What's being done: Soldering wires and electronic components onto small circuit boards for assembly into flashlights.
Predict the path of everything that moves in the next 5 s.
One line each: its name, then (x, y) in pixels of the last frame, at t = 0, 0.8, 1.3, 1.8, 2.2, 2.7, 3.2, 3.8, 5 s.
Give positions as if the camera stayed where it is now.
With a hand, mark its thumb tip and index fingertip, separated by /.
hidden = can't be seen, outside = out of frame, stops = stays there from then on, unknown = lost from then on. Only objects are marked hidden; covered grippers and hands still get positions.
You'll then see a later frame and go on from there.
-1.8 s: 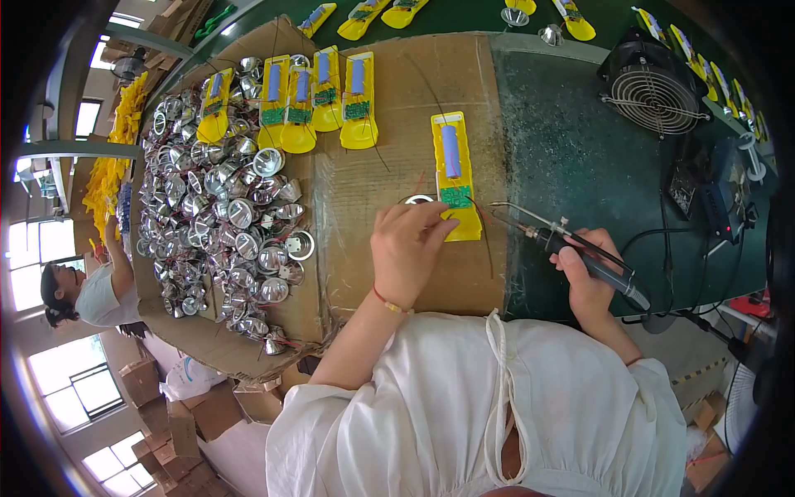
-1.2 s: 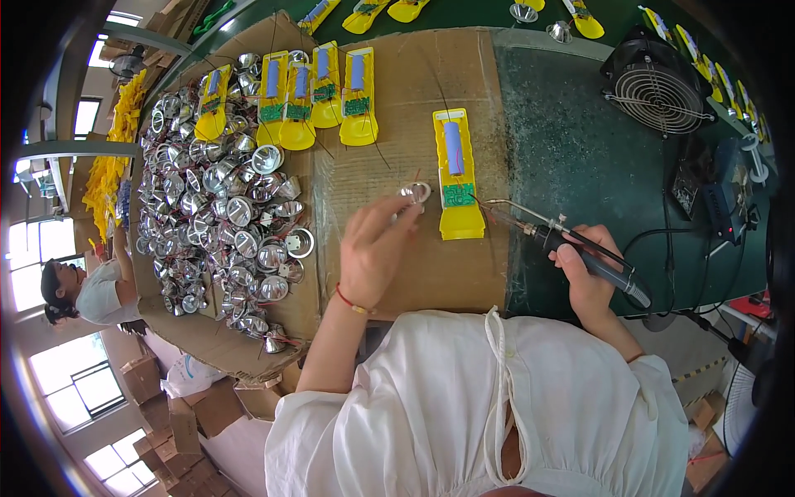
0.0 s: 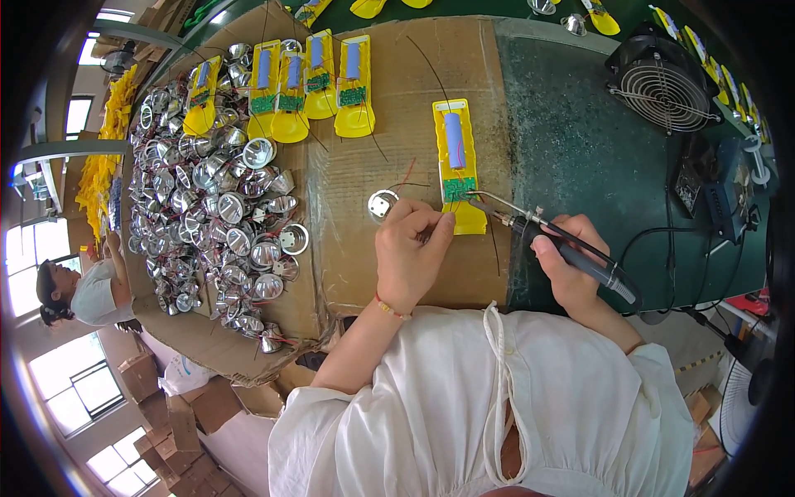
soldering iron: (566, 250) (565, 239) (584, 243) (612, 229) (605, 237) (597, 216) (613, 234) (583, 250) (591, 251)
yellow flashlight housing with circuit board: (458, 166) (458, 166) (458, 166) (502, 99) outside stops
yellow flashlight housing with circuit board: (369, 5) (369, 5) (369, 5) (369, 5) outside (476, 121) (473, 160) stops
silver LED reflector with wires: hidden hidden hidden (494, 166) (532, 3) stops
left hand: (449, 217)/(444, 218) (449, 212)/(443, 219) (443, 214)/(438, 220) (465, 141)/(461, 150) outside (476, 187)/(459, 196) (388, 185)/(381, 183) (459, 198)/(455, 194) (462, 196)/(455, 197)
right hand: (536, 238)/(546, 232) (535, 227)/(543, 221) (555, 226)/(559, 219) (591, 211)/(597, 208) (571, 215)/(581, 214) (583, 204)/(589, 203) (588, 212)/(593, 210) (552, 232)/(563, 226) (561, 230)/(569, 226)

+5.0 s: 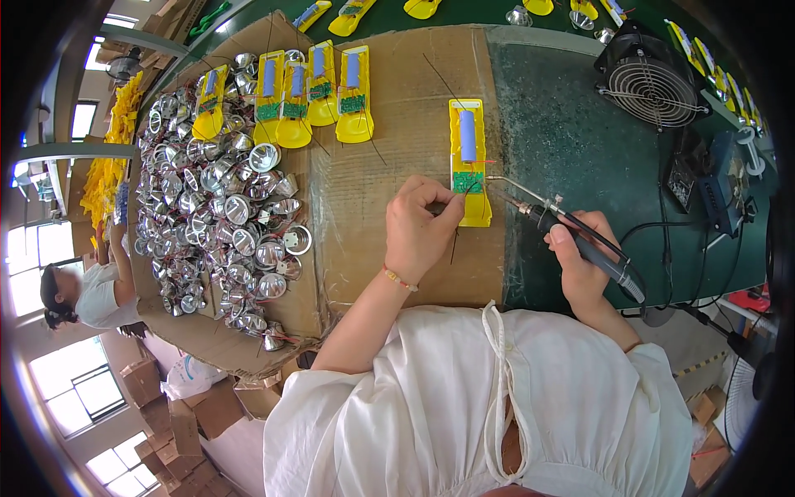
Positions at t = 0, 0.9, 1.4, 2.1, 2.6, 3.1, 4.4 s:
soldering iron: (584, 246) (583, 251) (565, 236) (583, 241) (608, 225) (595, 223) (626, 198)
yellow flashlight housing with circuit board: (468, 163) (468, 163) (468, 163) (468, 163) (493, 109) outside outside
yellow flashlight housing with circuit board: (422, 6) (422, 6) (422, 6) (422, 6) (422, 6) outside (463, 155)
silver LED reflector with wires: hidden hidden hidden hidden (468, 189) (534, 9) (534, 9)
left hand: (457, 197)/(451, 198) (453, 221)/(453, 210) (449, 200)/(443, 204) (446, 201)/(439, 206) (465, 149)/(452, 156) (471, 6)/outside (354, 208)/(338, 180)
right hand: (553, 227)/(562, 222) (552, 232)/(561, 228) (534, 221)/(543, 218) (555, 219)/(563, 218) (589, 206)/(594, 207) (572, 208)/(583, 209) (611, 182)/(607, 183)

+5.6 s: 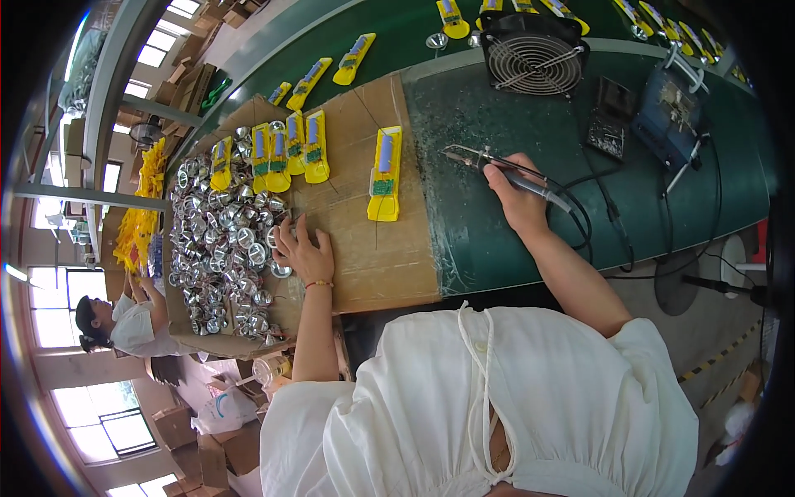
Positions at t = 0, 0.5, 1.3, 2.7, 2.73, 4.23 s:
soldering iron: (519, 181) (532, 183) (473, 217) (481, 209) (481, 209) (538, 193)
yellow flashlight housing with circuit board: (385, 174) (385, 174) (385, 174) (385, 174) (385, 174) (410, 106)
left hand: (317, 230)/(304, 214) (313, 225)/(289, 222) (379, 205)/(376, 206) (387, 203)/(383, 204) (386, 204)/(382, 205) (400, 137)/(398, 145)
right hand: (489, 165)/(496, 165) (504, 169)/(509, 168) (442, 214)/(451, 204) (452, 205)/(463, 196) (451, 206)/(463, 197) (510, 185)/(520, 183)

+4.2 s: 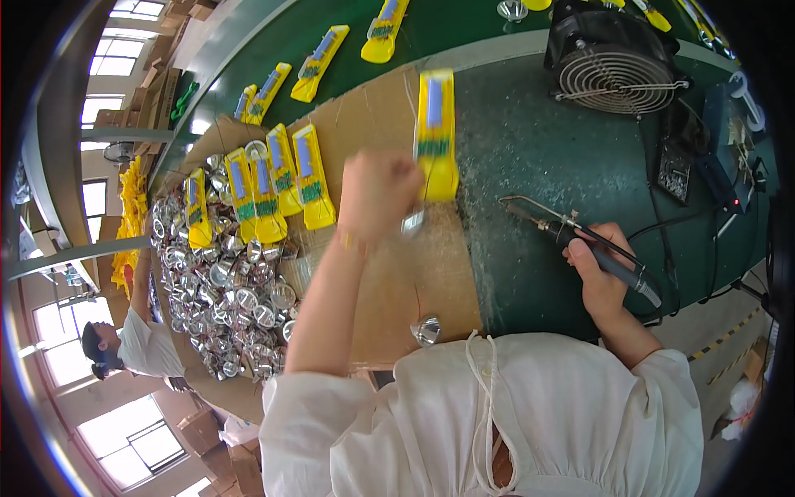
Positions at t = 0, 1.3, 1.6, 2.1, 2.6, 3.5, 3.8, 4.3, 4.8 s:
soldering iron: (599, 253) (583, 268) (534, 291) (511, 269) (533, 274) (528, 276) (545, 276) (574, 263) (571, 256)
yellow flashlight housing with circuit board: (436, 135) hidden hidden hidden (481, 9) stops
yellow flashlight housing with circuit board: (385, 27) (385, 27) (385, 27) (385, 27) (385, 27) (385, 27) (385, 27) (395, 220) (411, 28)
yellow flashlight housing with circuit board: (319, 62) (319, 62) (319, 62) (319, 62) (319, 62) (319, 62) (319, 62) (319, 62) (357, 31)
silver LED reflector with wires: (412, 221) hidden (446, 38) stops
silver LED reflector with wires: (426, 331) (405, 331) (405, 297) (405, 294) (400, 297) (395, 302) (394, 305) (387, 303) (404, 58)
left hand: (418, 167)/(415, 176) (400, 293)/(399, 289) (395, 255)/(393, 257) (403, 246)/(398, 252) (401, 246)/(397, 251) (412, 247)/(407, 246) (411, 247)/(406, 246) (403, 250)/(397, 244) (368, 38)/(350, 43)
right hand: (567, 241)/(576, 237) (558, 256)/(565, 245) (493, 283)/(506, 270) (476, 261)/(488, 254) (500, 262)/(508, 251) (489, 265)/(501, 259) (509, 265)/(520, 255) (553, 255)/(562, 245) (543, 245)/(554, 240)

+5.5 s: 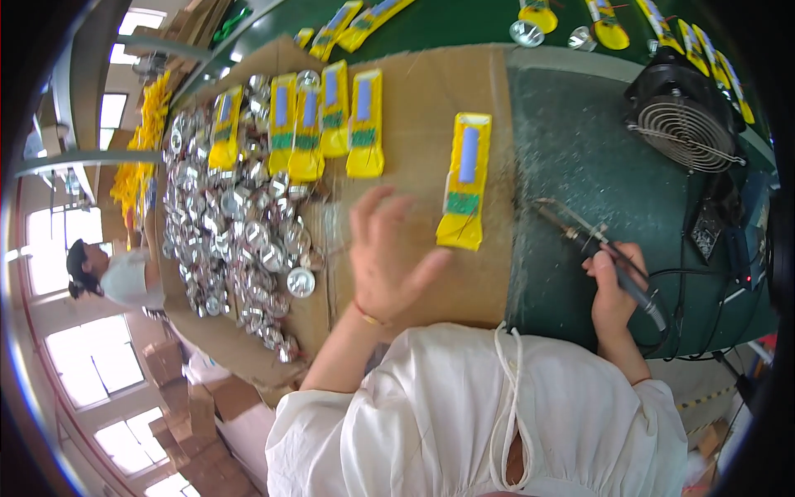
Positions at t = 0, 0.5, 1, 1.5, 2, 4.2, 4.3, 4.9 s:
soldering iron: (611, 267) (615, 278) (567, 277) (565, 272) (581, 272) (606, 269) (607, 270) (628, 256)
yellow flashlight housing with circuit board: (373, 19) (373, 19) (373, 19) (373, 19) (373, 19) (431, 11) (436, 14) (454, 199)
left hand: (436, 241)/(403, 194) (356, 236)/(355, 230) (446, 220)/(440, 223) (454, 217)/(448, 222) (454, 222)/(447, 224) (425, 31)/outside (429, 40)/(415, 4) (353, 238)/(342, 218)
right hand: (597, 252)/(602, 246) (603, 260)/(606, 253) (535, 262)/(549, 253) (536, 257)/(548, 252) (552, 255)/(563, 247) (581, 253)/(590, 252) (583, 252)/(591, 251) (617, 242)/(618, 238)

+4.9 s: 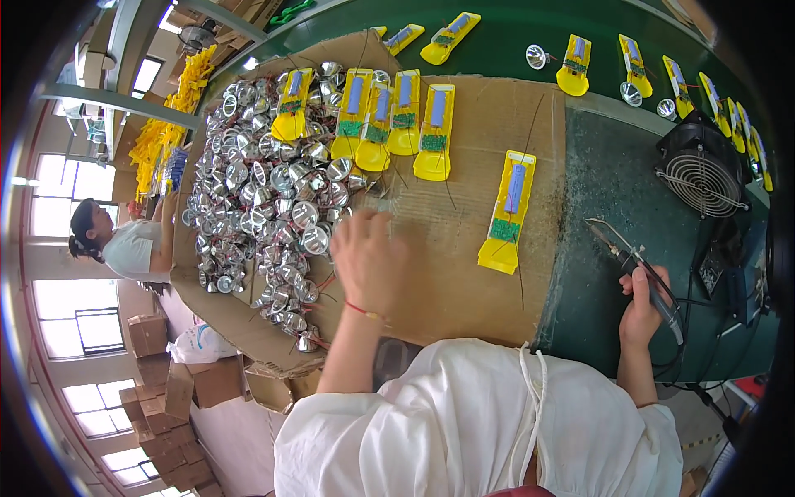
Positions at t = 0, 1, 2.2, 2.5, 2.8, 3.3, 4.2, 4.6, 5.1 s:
soldering iron: (646, 281) (603, 307) (590, 299) (587, 294) (598, 296) (596, 303) (618, 303) (630, 296) (628, 303)
yellow flashlight housing with circuit board: (508, 211) (508, 211) (508, 211) (508, 211) (508, 211) (508, 211) (507, 211) (537, 91) (551, 39)
yellow flashlight housing with circuit board: (450, 37) (450, 37) (450, 37) (450, 37) (450, 37) (450, 37) (450, 37) (450, 37) (508, 67)
silver LED reflector with wires: hidden (441, 270) hidden hidden hidden (474, 283) (476, 285) (525, 146) (537, 75)
left hand: (398, 237)/(391, 215) (449, 248)/(441, 236) (483, 240)/(477, 244) (483, 237)/(476, 241) (483, 237)/(477, 241) (490, 246)/(483, 248) (482, 237)/(477, 240) (513, 106)/(504, 115) (504, 103)/(487, 79)
right hand: (639, 267)/(638, 265) (582, 292)/(590, 286) (560, 282)/(571, 278) (555, 274)/(566, 272) (570, 275)/(579, 271) (567, 285)/(577, 279) (600, 283)/(607, 277) (613, 275)/(618, 274) (605, 281)/(614, 282)

